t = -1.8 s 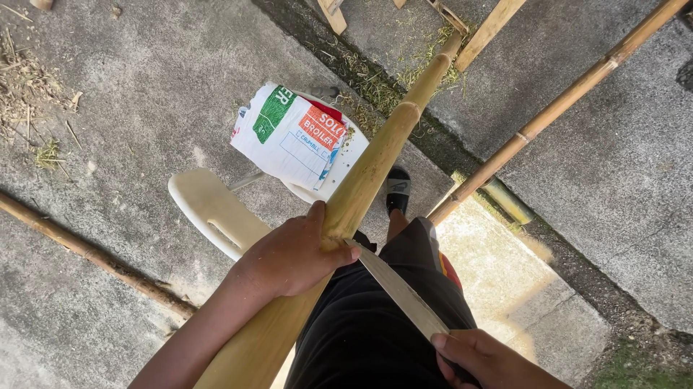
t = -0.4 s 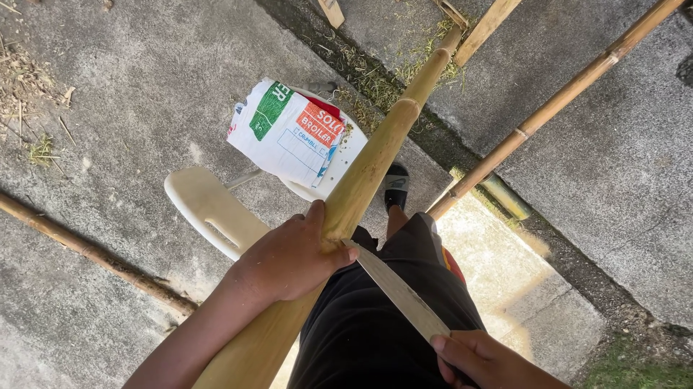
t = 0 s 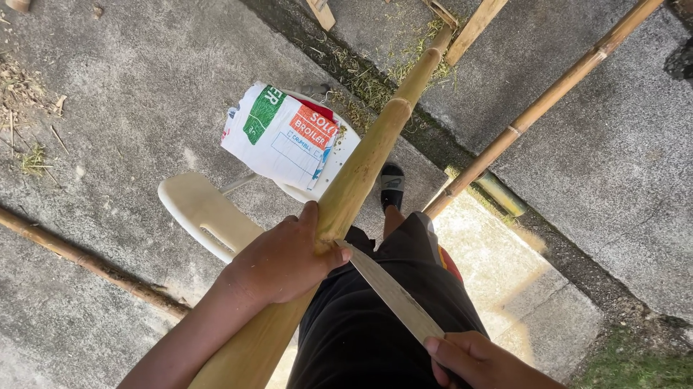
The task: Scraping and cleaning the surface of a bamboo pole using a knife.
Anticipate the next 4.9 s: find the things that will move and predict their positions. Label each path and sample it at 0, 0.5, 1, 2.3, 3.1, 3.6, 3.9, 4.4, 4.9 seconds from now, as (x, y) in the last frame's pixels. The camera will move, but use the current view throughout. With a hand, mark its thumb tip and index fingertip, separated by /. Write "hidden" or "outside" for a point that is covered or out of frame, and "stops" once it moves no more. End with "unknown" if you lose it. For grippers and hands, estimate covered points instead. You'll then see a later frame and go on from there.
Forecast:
thick yellow-green bamboo pole: (330, 227) (326, 224) (330, 223) (328, 225) (332, 230) (330, 236) (331, 239) stops
long knife with dark handle: (403, 305) (401, 304) (400, 301) (402, 303) (410, 305) (419, 307) (415, 308) (416, 309) (432, 239)
left hand: (349, 248)/(309, 217) (346, 246)/(306, 221) (345, 245)/(310, 223) (356, 265)/(305, 211) (353, 270)/(308, 229) (353, 280)/(305, 231) (353, 282)/(309, 235) (353, 278)/(308, 235) (344, 287)/(308, 251)
right hand: (433, 337)/(450, 379) (433, 333)/(448, 376) (430, 332)/(444, 374) (437, 330)/(454, 374) (445, 329)/(465, 371) (456, 335)/(476, 368) (451, 337)/(473, 374) (452, 329)/(476, 367) (431, 285)/(454, 296)

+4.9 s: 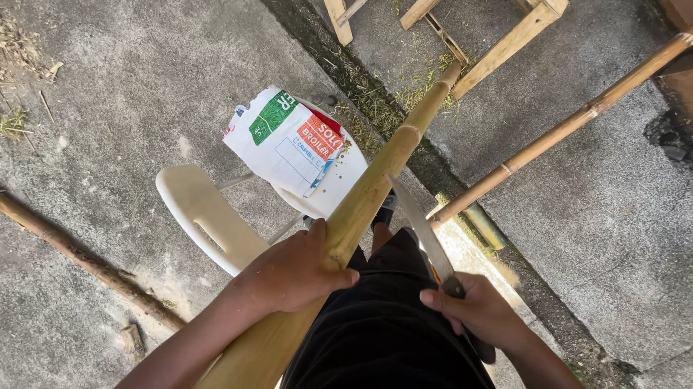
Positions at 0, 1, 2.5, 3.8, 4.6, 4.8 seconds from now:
thick yellow-green bamboo pole: (340, 236) (299, 236) (368, 210) (392, 199) (351, 181) (386, 151)
long knife with dark handle: (433, 251) (466, 291) (406, 169) (430, 155) (415, 153) (416, 148)
left hand: (356, 281)/(318, 244) (296, 208)/(307, 190) (345, 311)/(319, 254) (384, 307)/(327, 242) (323, 242)/(268, 194) (357, 198)/(270, 140)
right hand: (428, 294)/(447, 308) (453, 300)/(447, 310) (424, 172)/(421, 185) (440, 168)/(437, 194) (426, 167)/(423, 194) (425, 158)/(418, 187)

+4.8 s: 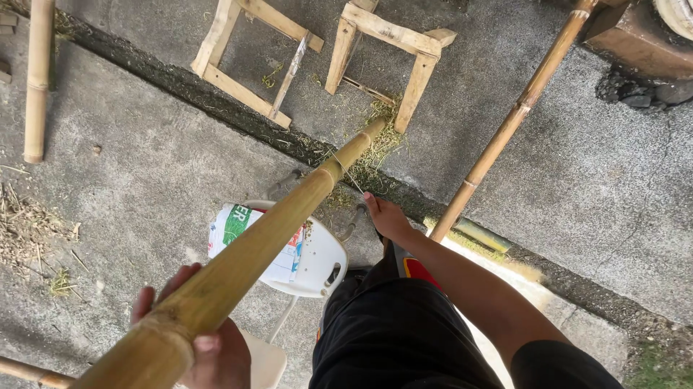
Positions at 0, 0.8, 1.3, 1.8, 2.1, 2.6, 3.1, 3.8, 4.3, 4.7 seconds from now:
thick yellow-green bamboo pole: (249, 259) (199, 286) (211, 288) (240, 293) (244, 311) (250, 326) (242, 335) (266, 318) (274, 328) (277, 333)
long knife with dark handle: (357, 187) (318, 179) (302, 204) (290, 267) (303, 262) (328, 230) (302, 279) (320, 270) (325, 268) (320, 264)
left hand: (211, 322)/(148, 294) outside/(27, 350) outside outside outside outside outside/(170, 382) outside/(206, 374) outside outside
right hand: (366, 194)/(374, 218) (344, 205)/(348, 221) (337, 240)/(338, 253) (337, 316)/(334, 314) (353, 278)/(351, 300) (358, 283)/(360, 305) (348, 313)/(352, 323) (362, 316)/(375, 331) (365, 317)/(372, 328) (367, 306)/(371, 322)

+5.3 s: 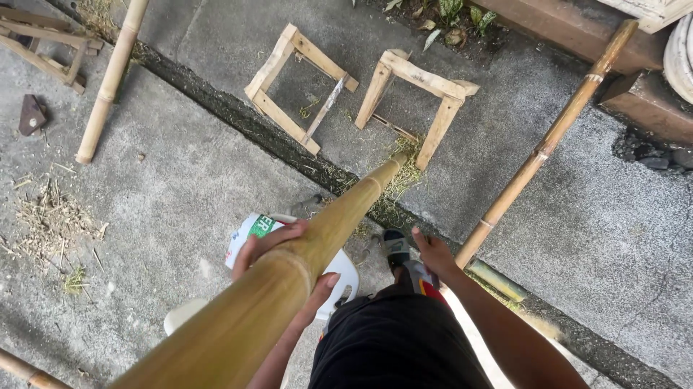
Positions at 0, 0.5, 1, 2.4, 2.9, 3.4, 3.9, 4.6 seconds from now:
thick yellow-green bamboo pole: (290, 268) (296, 296) (300, 285) (337, 292) (358, 298) (344, 304) (358, 305) (337, 310)
long knife with dark handle: (413, 229) (360, 206) (357, 200) (355, 274) (370, 290) (371, 295) (360, 307) (369, 283)
left hand: (338, 283)/(259, 234) (348, 320)/(285, 273) (347, 314)/(279, 259) (369, 349)/(298, 294) (395, 380)/(330, 320) (376, 341)/(317, 310) (334, 297)/(352, 281) (370, 321)/(312, 301)
right hand: (417, 230)/(419, 252) (336, 278)/(362, 259) (331, 255)/(358, 245) (379, 304)/(383, 325) (400, 319)/(404, 345) (392, 328)/(399, 350) (388, 328)/(403, 352) (389, 313)/(404, 336)

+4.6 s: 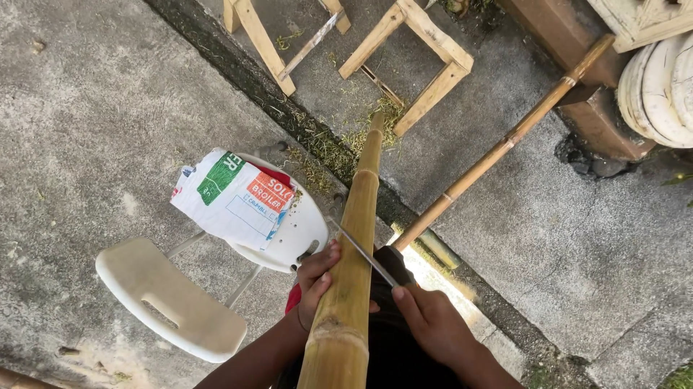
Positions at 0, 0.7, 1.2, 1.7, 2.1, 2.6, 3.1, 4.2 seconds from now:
thick yellow-green bamboo pole: (346, 290) (349, 293) (348, 293) (350, 290) (345, 291) (349, 292) (355, 295) (364, 292)
long knife with dark handle: (371, 260) (375, 267) (374, 284) (379, 277) (369, 295) (378, 255) (381, 298) (389, 305)
left hand: (375, 302)/(325, 280) (373, 308)/(325, 273) (355, 289)/(333, 264) (360, 291)/(337, 263) (358, 287)/(327, 263) (377, 294)/(327, 268) (363, 289)/(338, 266) (383, 310)/(351, 262)
right hand: (396, 294)/(404, 317) (403, 297)/(412, 323) (401, 298)/(416, 326) (406, 296)/(424, 329) (404, 314)/(418, 339) (409, 291)/(426, 318) (414, 314)/(426, 343) (425, 323)/(443, 347)

